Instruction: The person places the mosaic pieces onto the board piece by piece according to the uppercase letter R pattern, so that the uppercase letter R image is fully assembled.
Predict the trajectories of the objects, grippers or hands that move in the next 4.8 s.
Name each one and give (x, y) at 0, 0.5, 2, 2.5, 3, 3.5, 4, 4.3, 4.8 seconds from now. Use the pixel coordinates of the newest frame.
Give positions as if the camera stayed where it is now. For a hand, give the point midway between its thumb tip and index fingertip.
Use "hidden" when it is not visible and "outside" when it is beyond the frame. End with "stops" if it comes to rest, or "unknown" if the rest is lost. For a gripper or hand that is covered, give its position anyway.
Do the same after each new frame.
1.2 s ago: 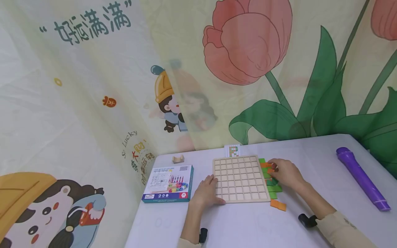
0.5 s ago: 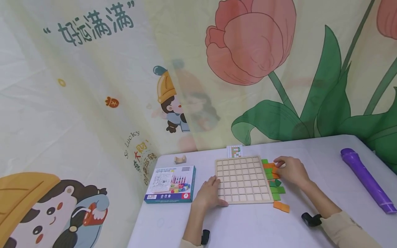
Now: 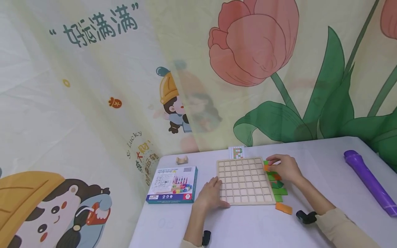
orange square tile: (267, 168) (254, 166) (234, 167) stops
right hand: (267, 164) (255, 161) (233, 163) (233, 165) (236, 164) (246, 159) (259, 155) (266, 156) (268, 160)

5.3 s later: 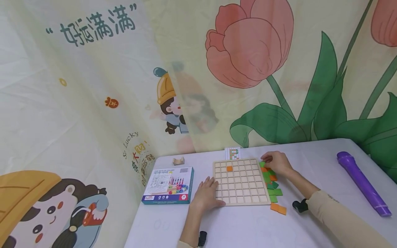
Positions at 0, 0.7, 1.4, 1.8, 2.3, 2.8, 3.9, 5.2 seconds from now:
light green square tile: (262, 164) (255, 164) (242, 166) (237, 167) stops
right hand: (263, 162) (255, 159) (242, 161) (237, 163) (235, 165) (238, 165) (259, 159) (271, 164)

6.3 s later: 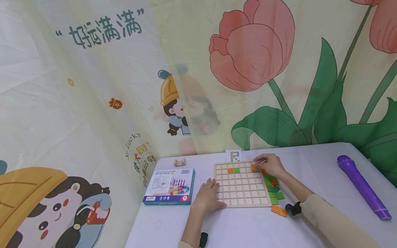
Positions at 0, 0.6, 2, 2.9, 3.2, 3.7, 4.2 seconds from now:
orange square tile: (254, 167) (245, 169) stops
dark green quarter-circle tile: (276, 189) (276, 189) (276, 189) (276, 189) (273, 185) (271, 183) (263, 173)
right hand: (254, 164) (246, 164) (251, 165) (267, 183) (269, 189) (268, 186) (263, 174)

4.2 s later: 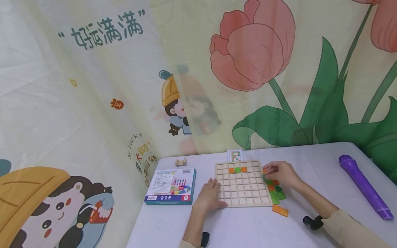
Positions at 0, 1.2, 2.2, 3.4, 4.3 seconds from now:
dark green quarter-circle tile: (264, 172) (251, 169) stops
right hand: (264, 174) (250, 165) (256, 163) (277, 177) (273, 170)

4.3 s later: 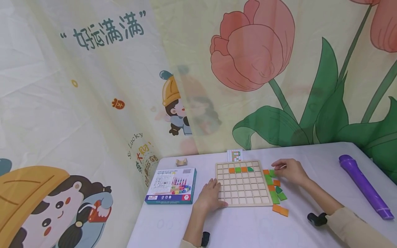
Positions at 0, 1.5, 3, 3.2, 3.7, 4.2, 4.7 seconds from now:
light green square tile: (272, 173) (251, 174) stops
dark green quarter-circle tile: (279, 189) (279, 189) (279, 189) (279, 189) (278, 189) (277, 187) (269, 180)
right hand: (273, 170) (251, 170) (269, 173) (274, 179) (277, 188) (276, 188) (268, 177)

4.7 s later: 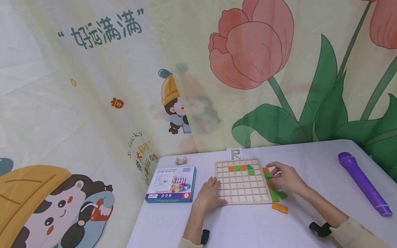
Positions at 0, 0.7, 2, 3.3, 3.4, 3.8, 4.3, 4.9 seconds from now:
dark green quarter-circle tile: (269, 178) (255, 178) (251, 177) stops
orange square tile: (276, 181) (276, 181) (276, 181) (276, 181) (276, 181) (277, 180) (273, 176) (259, 175)
right hand: (268, 175) (254, 173) (251, 174) (272, 173) (274, 175) (277, 179) (274, 173) (258, 172)

